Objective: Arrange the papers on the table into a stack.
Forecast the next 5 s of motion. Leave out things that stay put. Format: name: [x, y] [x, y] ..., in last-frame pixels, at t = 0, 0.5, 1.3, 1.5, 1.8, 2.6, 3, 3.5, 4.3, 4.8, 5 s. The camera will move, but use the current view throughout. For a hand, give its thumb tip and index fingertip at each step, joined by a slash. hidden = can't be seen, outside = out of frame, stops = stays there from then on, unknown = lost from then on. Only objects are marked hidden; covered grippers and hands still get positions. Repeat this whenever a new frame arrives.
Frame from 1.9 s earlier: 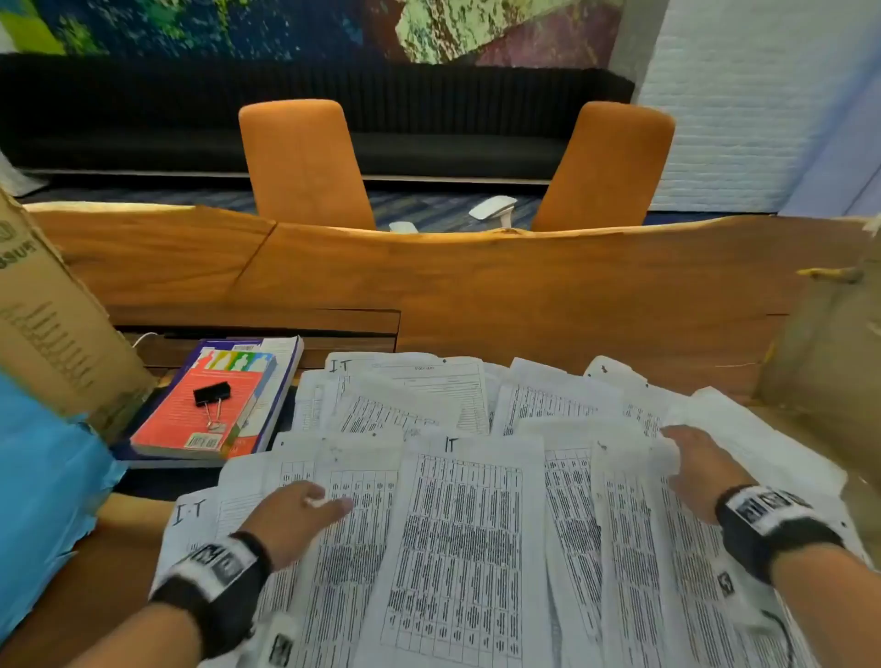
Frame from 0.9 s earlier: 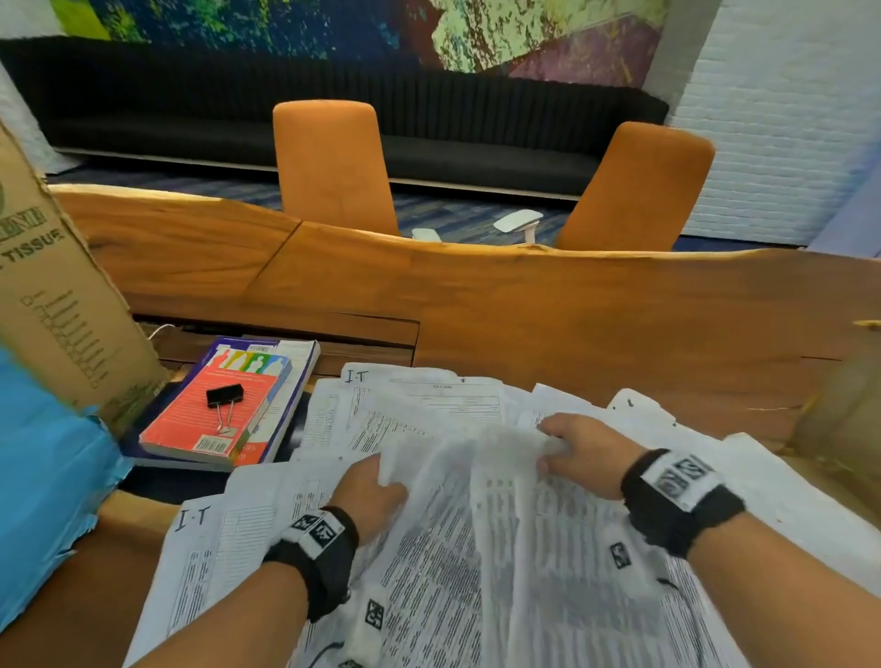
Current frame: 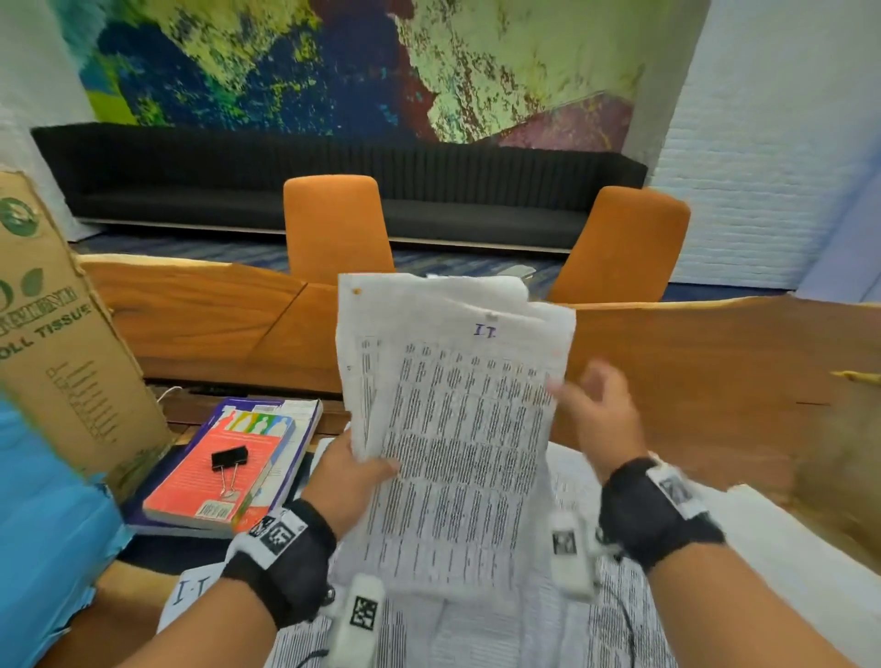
stack of printed papers: [447, 434] [452, 466] [396, 479] [332, 497] [279, 499] [251, 507] [364, 458] [406, 454] [160, 469] [146, 482] [149, 488]
printed sheets marked IT: hidden hidden [618, 653] [629, 641] [617, 651] [585, 661] [469, 600] hidden hidden hidden hidden
printed sheets marked IT: hidden hidden hidden hidden hidden hidden hidden outside outside [359, 624] [366, 608]
left hand: [397, 459]/[400, 433] [384, 470]/[393, 425] [364, 487]/[361, 464] [298, 497]/[299, 485] [243, 509]/[235, 493] [212, 524]/[208, 507] [323, 498]/[325, 488] [379, 485]/[367, 475] [123, 499]/[117, 520] [101, 511]/[88, 545] [112, 513]/[100, 540]
right hand: [544, 379]/[579, 363] [502, 457]/[509, 421] [568, 529]/[560, 492] [622, 561]/[634, 512] [614, 549]/[614, 551] [583, 592]/[584, 597] [467, 473]/[460, 470] [420, 381]/[422, 378] [429, 585]/[426, 586] [364, 568]/[362, 538] [380, 529]/[383, 517]

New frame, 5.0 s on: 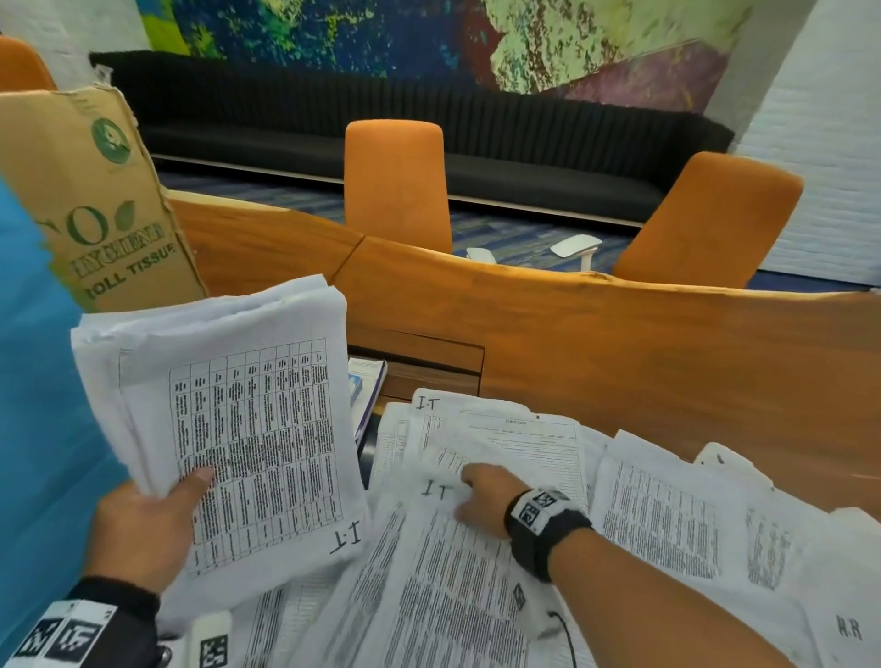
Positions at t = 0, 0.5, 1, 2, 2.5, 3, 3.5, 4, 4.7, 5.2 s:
stack of printed papers: [234, 438] [252, 444] [360, 361] [582, 490] [560, 476] [581, 464] [527, 488] [534, 529] [578, 541] [441, 500]
printed sheets marked IT: [447, 585] [446, 566] [548, 559] hidden hidden hidden hidden hidden hidden hidden
printed sheets marked HR: [847, 640] [847, 640] [847, 640] [847, 640] [847, 640] [847, 640] [847, 640] [847, 640] outside outside
left hand: [210, 466]/[198, 491] [228, 463]/[213, 490] [316, 384]/[309, 394] [487, 455]/[500, 420] [514, 521]/[517, 488] [465, 501]/[461, 480] [409, 459]/[415, 449] [419, 530]/[425, 505] [517, 479]/[509, 481] [400, 500]/[383, 519]
right hand: [459, 506]/[459, 492] [515, 487]/[510, 475] [598, 469]/[605, 467] [668, 465]/[677, 432] [611, 524]/[611, 494] [642, 515]/[635, 495] [685, 546]/[651, 474] [643, 553]/[636, 517] [658, 486]/[666, 490] outside/[838, 623]

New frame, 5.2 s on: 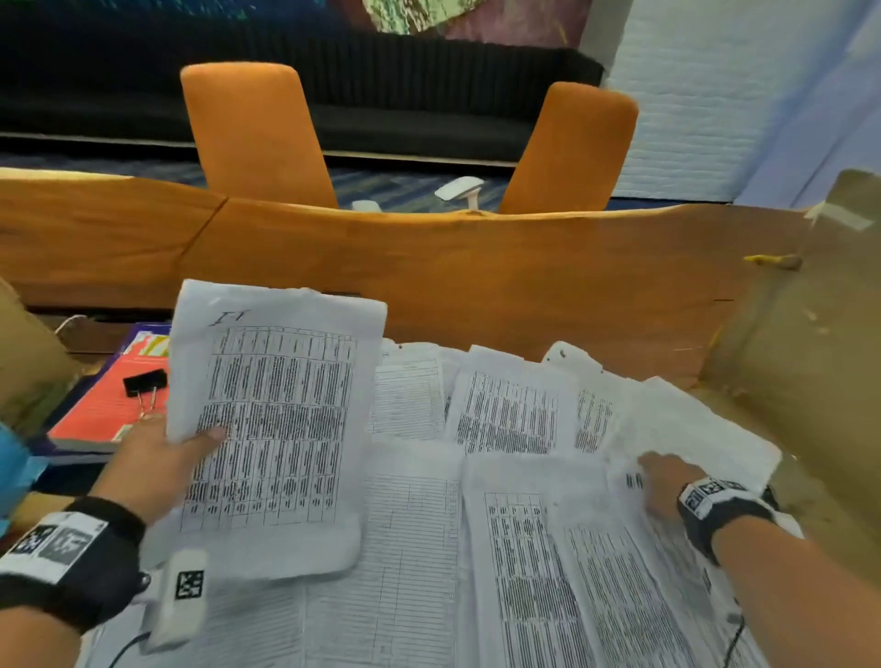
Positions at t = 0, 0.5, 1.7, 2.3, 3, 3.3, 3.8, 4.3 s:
stack of printed papers: [273, 427] [257, 432] [291, 435] [328, 407] [369, 379] [369, 379] [383, 391] [491, 476]
printed sheets marked HR: [681, 565] [649, 590] [537, 550] [468, 473] hidden hidden hidden hidden
ruled form sheets: [234, 627] [234, 627] [234, 627] [234, 627] [234, 627] [234, 627] [234, 627] [214, 531]
left hand: [222, 433]/[208, 455] [214, 436]/[204, 451] [238, 438]/[234, 446] [280, 408]/[275, 423] [307, 388]/[309, 374] [314, 395]/[327, 367] [338, 441]/[340, 420] [239, 470]/[254, 423]
right hand: [645, 496]/[643, 461] [612, 508]/[596, 497] [491, 470]/[484, 442] [447, 347]/[446, 346] [466, 301]/[501, 252] [434, 343]/[424, 324] [428, 395]/[423, 383] [518, 480]/[535, 487]

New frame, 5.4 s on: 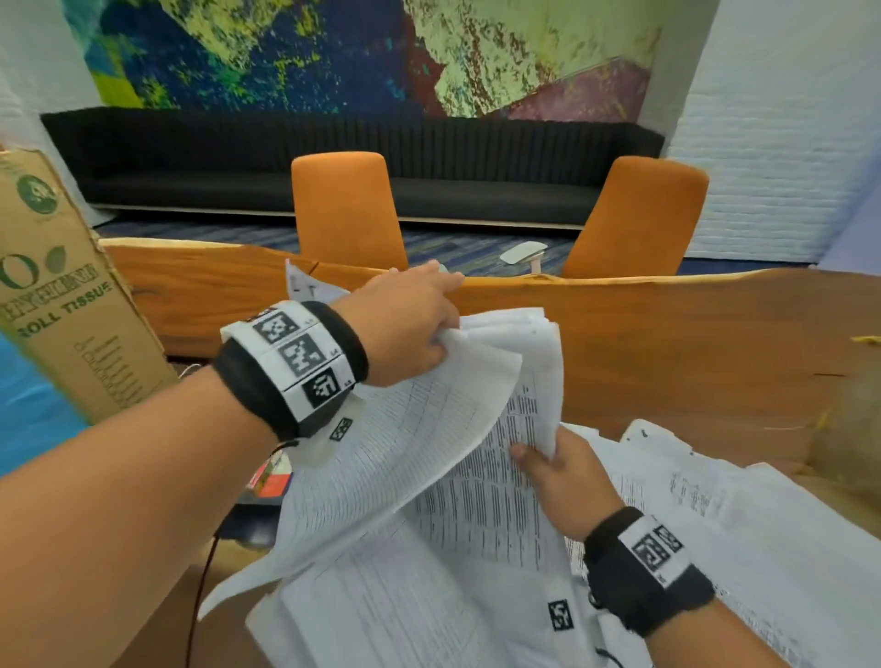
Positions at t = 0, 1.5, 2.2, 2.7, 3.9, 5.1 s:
stack of printed papers: [496, 461] [495, 404] [535, 362] [502, 426] [485, 449] [345, 412]
hole-punched table sheet marked HR: hidden hidden hidden hidden [495, 607] outside
left hand: [450, 342]/[452, 341] [526, 257]/[532, 261] [453, 283]/[413, 245] [454, 416]/[448, 386] [392, 446]/[400, 426] [309, 425]/[311, 409]
right hand: [514, 441]/[503, 436] [563, 379]/[545, 375] [592, 373]/[584, 348] [536, 419]/[544, 405] [580, 415]/[592, 356] [463, 614]/[455, 563]

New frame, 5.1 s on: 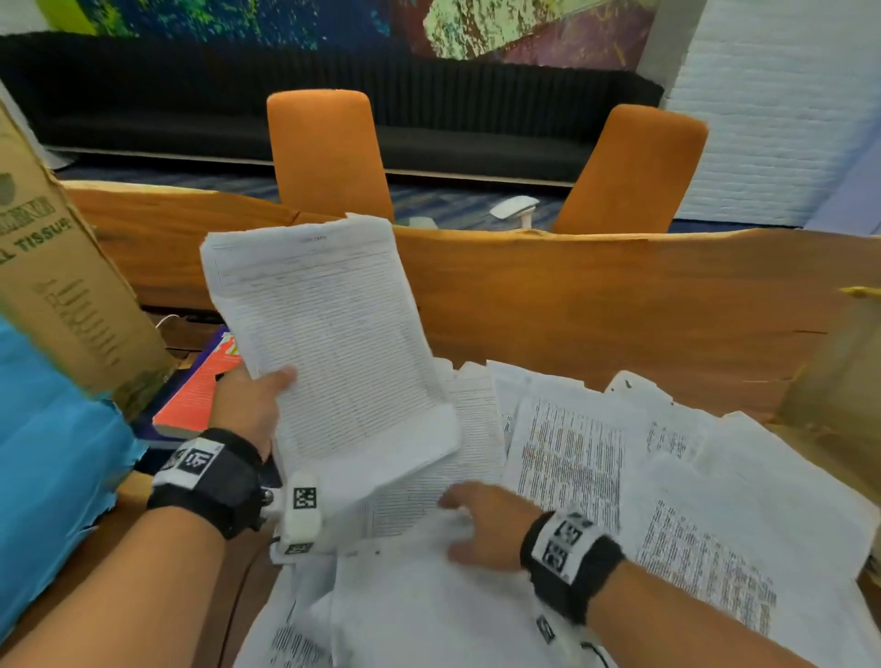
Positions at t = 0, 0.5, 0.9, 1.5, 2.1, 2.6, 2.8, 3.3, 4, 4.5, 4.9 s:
stack of printed papers: [330, 358] [296, 358] [294, 354] [277, 352] [272, 350] [275, 352] [272, 354] [294, 342] [452, 420] [465, 431] [459, 391]
hole-punched table sheet marked HR: [434, 606] [536, 484] [543, 434] [523, 470] [523, 470] [523, 470] [586, 415] [550, 438] hidden hidden hidden
ruled form sheet: hidden [416, 618] [416, 618] [356, 637] [524, 452] [483, 479] [484, 477] [489, 492] [464, 473] hidden hidden
left hand: [293, 371]/[295, 354] [265, 376]/[262, 363] [261, 367]/[255, 359] [242, 370]/[235, 353] [241, 363]/[235, 347] [245, 365]/[236, 355] [245, 366]/[237, 359] [263, 355]/[261, 337] [404, 388]/[430, 375] [422, 405]/[430, 387] [421, 418]/[422, 382]
right hand: [449, 549]/[442, 504] [567, 413]/[578, 415] [534, 505]/[515, 491] [387, 617]/[384, 607] [557, 395]/[542, 411] [529, 547]/[516, 524] [540, 431]/[573, 422] [574, 441]/[574, 442] [502, 331]/[498, 325] [529, 308]/[556, 257] [522, 404]/[526, 392]

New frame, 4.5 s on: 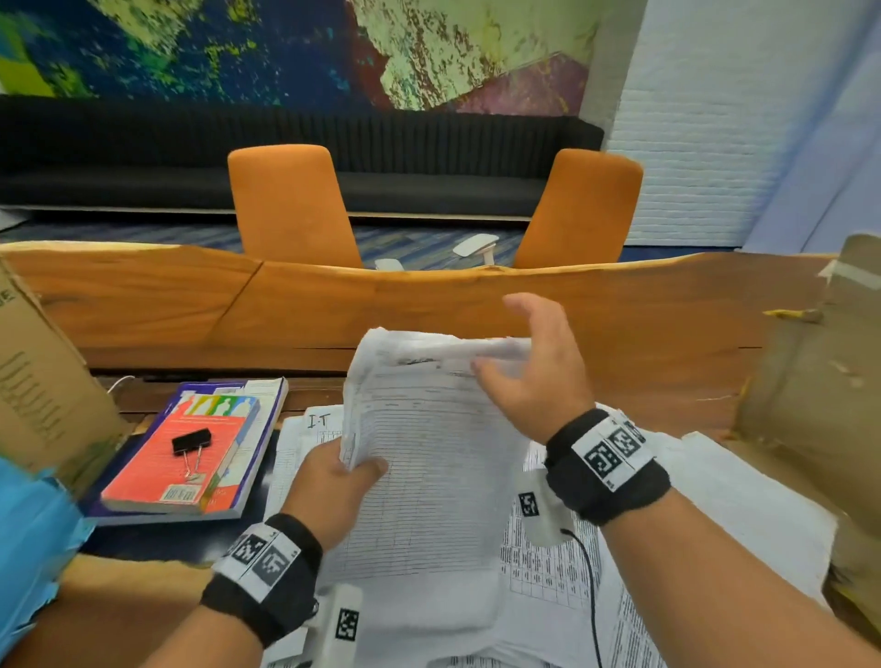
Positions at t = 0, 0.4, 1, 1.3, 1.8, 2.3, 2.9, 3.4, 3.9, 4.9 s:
stack of printed papers: [427, 482] [420, 439] [416, 458] [350, 433] [282, 443] [250, 471] [254, 452] [288, 451] [306, 446] [467, 487]
printed table sheets: [621, 645] [621, 645] [621, 645] [668, 589] [538, 472] [412, 456] [499, 467] [564, 494] [526, 475] hidden
left hand: [384, 457]/[392, 438] [384, 471]/[384, 433] [368, 460]/[369, 451] [302, 440]/[298, 429] [249, 457]/[246, 449] [212, 484]/[205, 482] [227, 447]/[214, 467] [257, 459]/[251, 461] [267, 452]/[267, 445] [428, 470]/[418, 440]
right hand: [479, 355]/[501, 305] [483, 448]/[486, 435] [489, 505]/[480, 465] [655, 535]/[667, 493] [530, 452]/[525, 458] [406, 466]/[396, 441] [508, 465]/[510, 450] [554, 466]/[541, 453] [538, 457]/[521, 451] [453, 383]/[476, 372]

